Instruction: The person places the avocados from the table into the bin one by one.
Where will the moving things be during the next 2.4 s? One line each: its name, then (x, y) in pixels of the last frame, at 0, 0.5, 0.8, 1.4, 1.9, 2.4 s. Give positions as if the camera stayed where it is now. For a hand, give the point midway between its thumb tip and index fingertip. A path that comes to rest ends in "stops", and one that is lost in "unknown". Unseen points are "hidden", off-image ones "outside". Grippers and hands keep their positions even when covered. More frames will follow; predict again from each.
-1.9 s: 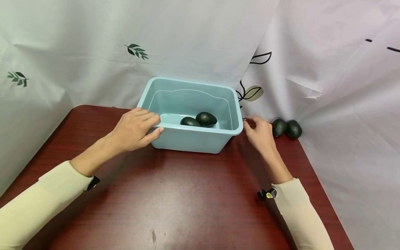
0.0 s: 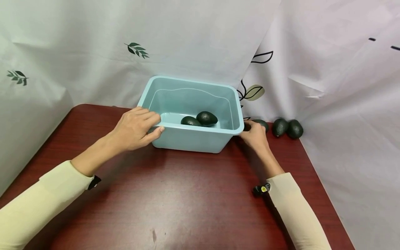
dark green avocado: (246, 127) (248, 119) (253, 112) (255, 99) (244, 98) (230, 104)
right hand: (238, 125) (248, 119) (255, 112) (258, 99) (248, 97) (232, 103)

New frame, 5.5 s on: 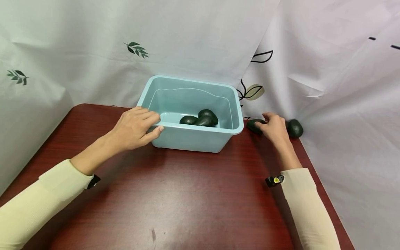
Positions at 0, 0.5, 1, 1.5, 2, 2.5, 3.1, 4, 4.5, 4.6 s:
dark green avocado: (256, 126) (256, 125) (257, 125) (258, 124) (259, 122) (259, 116) (255, 104) (235, 102) (226, 107) (225, 109)
right hand: (259, 117) (255, 122) (259, 124) (259, 126) (260, 124) (261, 116) (257, 105) (238, 103) (228, 108) (227, 109)

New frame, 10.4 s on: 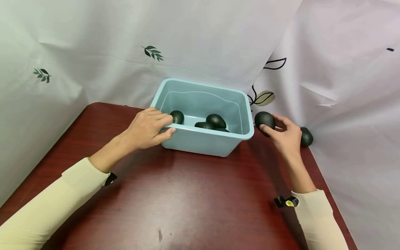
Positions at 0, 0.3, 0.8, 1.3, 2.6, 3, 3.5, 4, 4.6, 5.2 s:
dark green avocado: (265, 122) (269, 115) (254, 112) (236, 117) (225, 123) stops
right hand: (267, 119) (271, 112) (256, 110) (237, 114) (278, 112) (291, 114) (298, 121) (303, 128) (303, 135) (304, 137)

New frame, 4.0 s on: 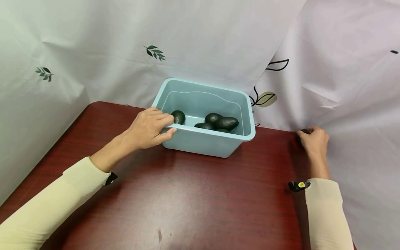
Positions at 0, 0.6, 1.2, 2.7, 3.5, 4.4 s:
dark green avocado: (306, 133) (305, 134) (304, 135) (292, 133) (271, 105) (235, 111)
right hand: (305, 130) (304, 136) (306, 139) (293, 130) (271, 103) (235, 110)

